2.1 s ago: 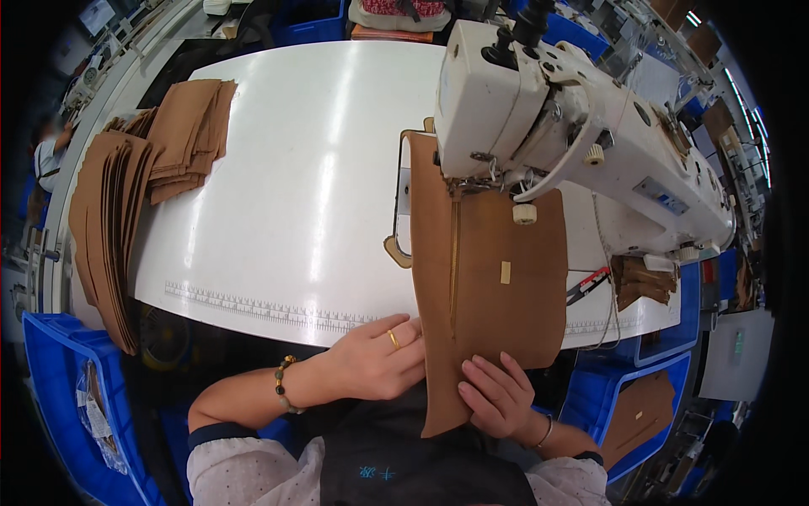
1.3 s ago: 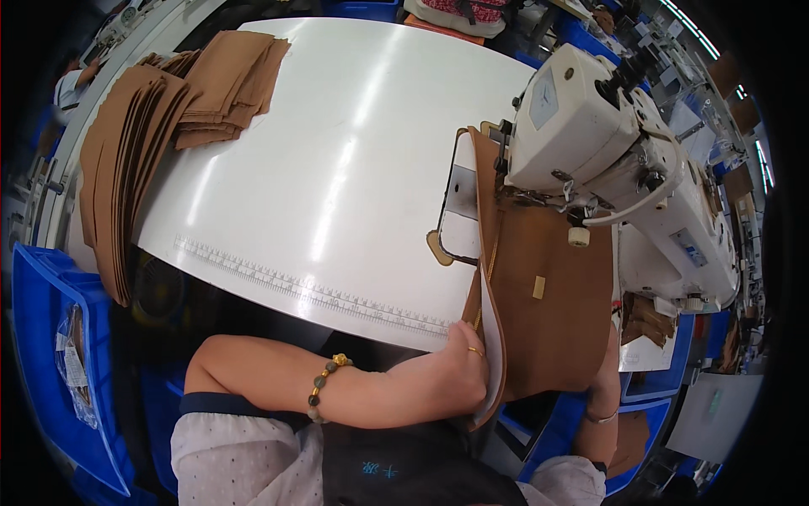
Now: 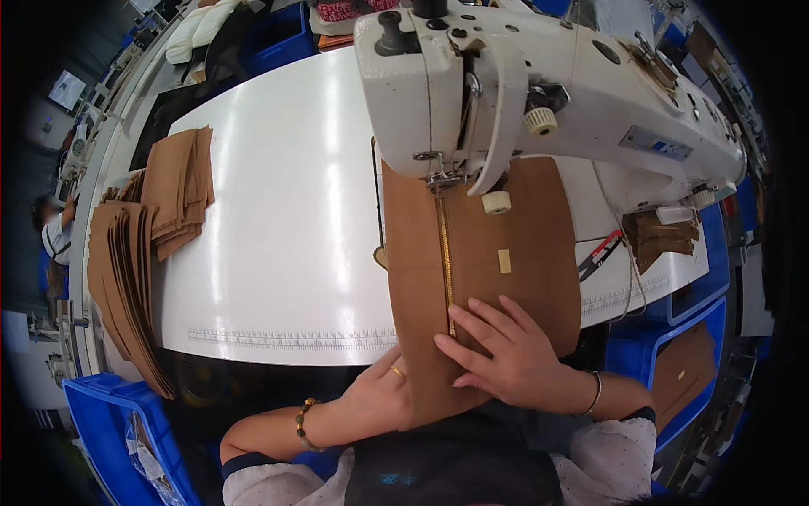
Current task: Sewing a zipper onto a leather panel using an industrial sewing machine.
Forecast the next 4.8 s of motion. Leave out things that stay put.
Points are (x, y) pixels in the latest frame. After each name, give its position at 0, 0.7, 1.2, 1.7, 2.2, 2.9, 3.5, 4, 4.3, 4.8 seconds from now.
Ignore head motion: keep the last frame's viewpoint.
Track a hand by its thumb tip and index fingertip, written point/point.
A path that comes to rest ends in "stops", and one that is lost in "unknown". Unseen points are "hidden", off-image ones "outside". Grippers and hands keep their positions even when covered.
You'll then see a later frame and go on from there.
left hand: (428, 392)/(465, 372) (434, 335)/(432, 268) (432, 306)/(421, 229) (441, 307)/(422, 224) (436, 302)/(429, 218) (439, 302)/(433, 219) (437, 296)/(432, 215) (436, 295)/(430, 215) (434, 292)/(432, 211) (437, 322)/(424, 255)
right hand: (456, 384)/(441, 340) (458, 378)/(446, 333) (459, 330)/(451, 259) (468, 311)/(454, 262) (458, 299)/(457, 235) (456, 297)/(457, 230) (456, 292)/(453, 224) (455, 289)/(454, 227) (455, 286)/(456, 224) (462, 323)/(455, 261)

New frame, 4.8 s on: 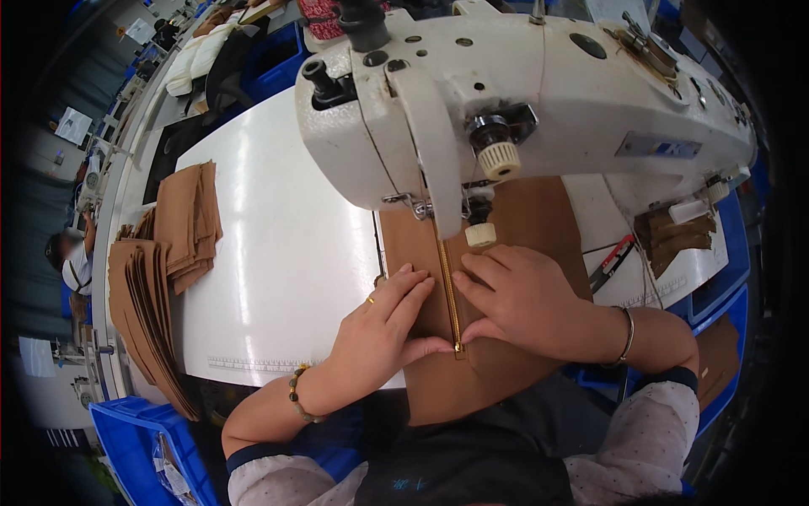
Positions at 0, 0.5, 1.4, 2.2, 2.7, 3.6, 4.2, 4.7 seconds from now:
brown leather panel with zipper: (487, 288) (485, 286) (478, 252) (479, 252) (472, 221) (464, 204) (458, 207) (431, 204)
left hand: (444, 345)/(426, 279) (446, 352)/(438, 285) (439, 292)/(425, 230) (441, 313)/(437, 253) (438, 275)/(430, 227) (441, 261)/(431, 231) (412, 244)/(427, 224) (396, 255)/(397, 245)
right hand: (469, 344)/(460, 282) (472, 353)/(461, 294) (459, 294)/(467, 253) (468, 313)/(459, 259) (462, 278)/(469, 246) (464, 262)/(467, 226) (463, 324)/(448, 289) (483, 238)/(473, 224)

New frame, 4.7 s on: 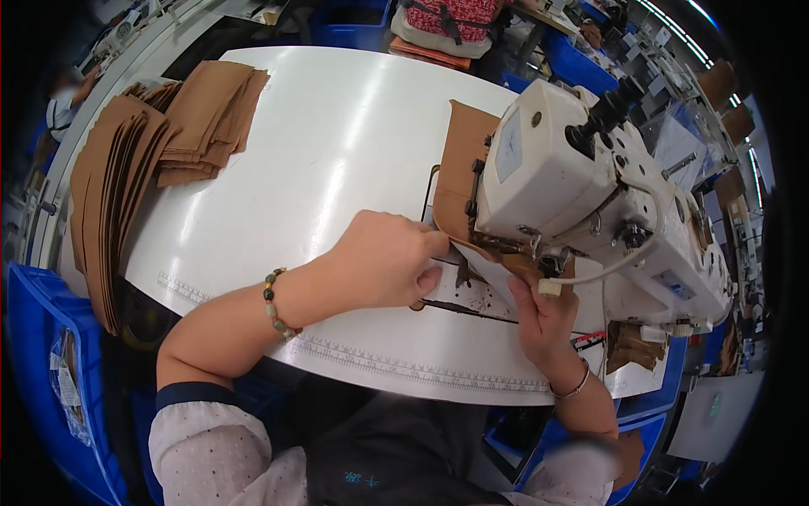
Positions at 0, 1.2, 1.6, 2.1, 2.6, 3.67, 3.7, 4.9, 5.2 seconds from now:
brown leather panel with zipper: (480, 234) (495, 244) (500, 246) (498, 260) (493, 258) (498, 257) (496, 256) (506, 276) (507, 277)
left hand: (423, 261)/(427, 253) (416, 303)/(411, 303) (440, 321)/(462, 267) (433, 328)/(457, 269) (441, 324)/(454, 263) (454, 301)/(457, 251) (455, 301)/(458, 251) (450, 299)/(450, 254) (450, 298)/(441, 261)
right hand: (510, 284)/(507, 269) (468, 302)/(467, 271) (461, 310)/(464, 276) (524, 261)/(506, 273) (461, 311)/(475, 286) (514, 313)/(530, 293) (535, 320)/(552, 304) (713, 324)/(709, 314) (728, 311)/(721, 300)

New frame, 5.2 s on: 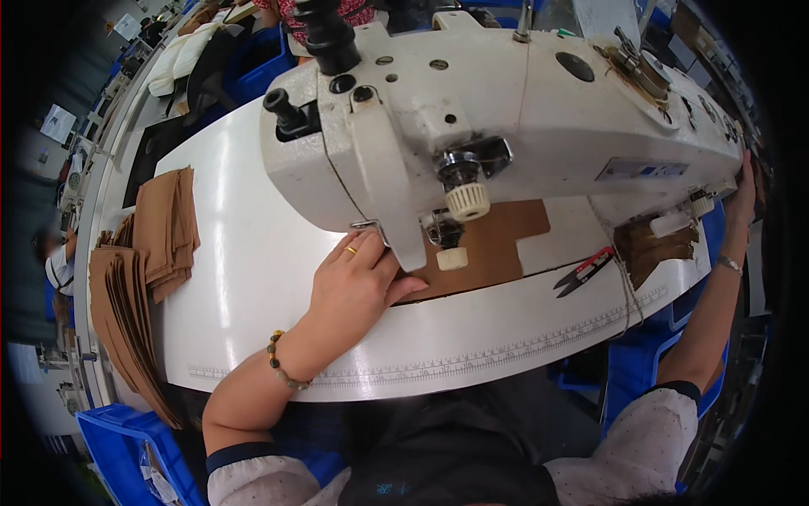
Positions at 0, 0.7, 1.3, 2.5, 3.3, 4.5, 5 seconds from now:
brown leather panel with zipper: (468, 240) (446, 235) (479, 274) (482, 278) (476, 277) (478, 264) (485, 257)
red and black thread snips: (585, 271) (577, 286) (634, 268) (627, 283) stops
left hand: (417, 288)/(393, 257) (521, 271)/(500, 206) (429, 377)/(425, 324) (423, 322)/(401, 250) (424, 318)/(402, 247) (425, 313)/(407, 244) (421, 298)/(407, 239)
right hand: (745, 153)/(733, 144) (582, 292)/(576, 272) (623, 273)/(628, 273) (437, 300)/(446, 249) (438, 296)/(447, 249) (474, 222)/(487, 211) (421, 340)/(409, 280)

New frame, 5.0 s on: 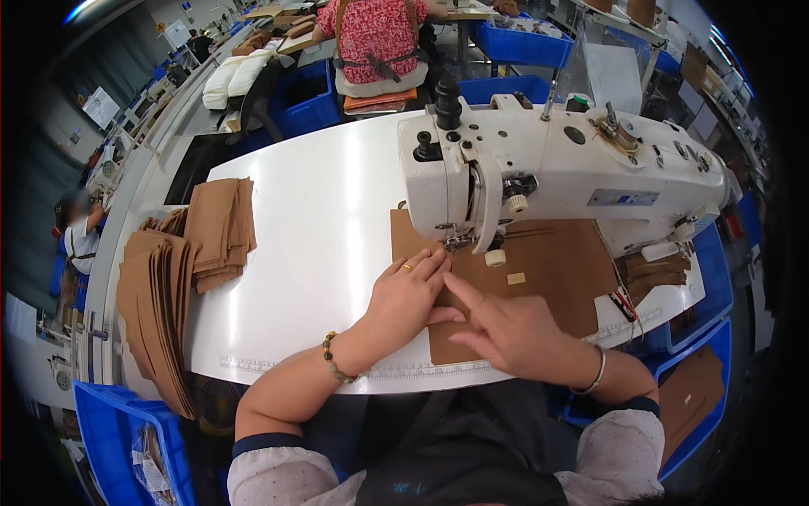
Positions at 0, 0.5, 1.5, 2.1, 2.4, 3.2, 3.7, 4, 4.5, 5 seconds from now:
brown leather panel with zipper: (508, 278) (520, 284) (509, 277) (492, 366) (490, 366) (491, 365) (494, 370) (510, 379) (704, 389) (682, 389)
red and black thread snips: (623, 304) (623, 304) (621, 301) (569, 301) (464, 295) (460, 279) (586, 252) stops
left hand: (454, 311)/(447, 261) (450, 300)/(459, 263) (441, 338)/(458, 300) (433, 425)/(449, 402) (437, 422)/(451, 402) (434, 423)/(451, 407) (434, 421)/(451, 407) (425, 458)/(427, 420) (376, 311)/(373, 265) (439, 247)/(437, 240)
right hand: (457, 338)/(454, 285) (379, 294)/(436, 217) (625, 312)/(624, 297) (564, 315)/(567, 292) (480, 302)/(470, 286) (465, 288)/(469, 279) (526, 312)/(543, 281) (535, 361)/(554, 348) (713, 412)/(716, 419) (623, 310)/(628, 294)

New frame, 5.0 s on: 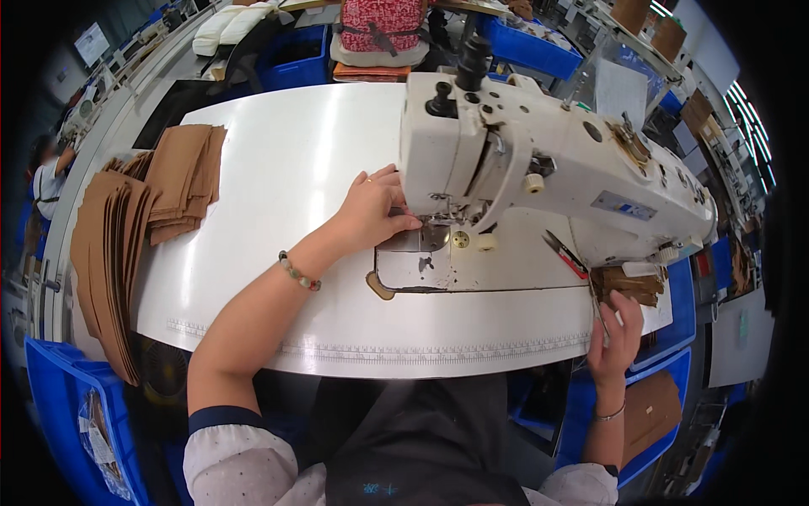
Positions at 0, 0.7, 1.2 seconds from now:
thin beige cord: (599, 316) (447, 288) (458, 239)
left hand: (414, 225)/(412, 218) (389, 239)/(397, 218) (416, 236)/(405, 231)
right hand: (595, 321)/(603, 305) (440, 302)/(444, 288) (457, 250)/(464, 245)

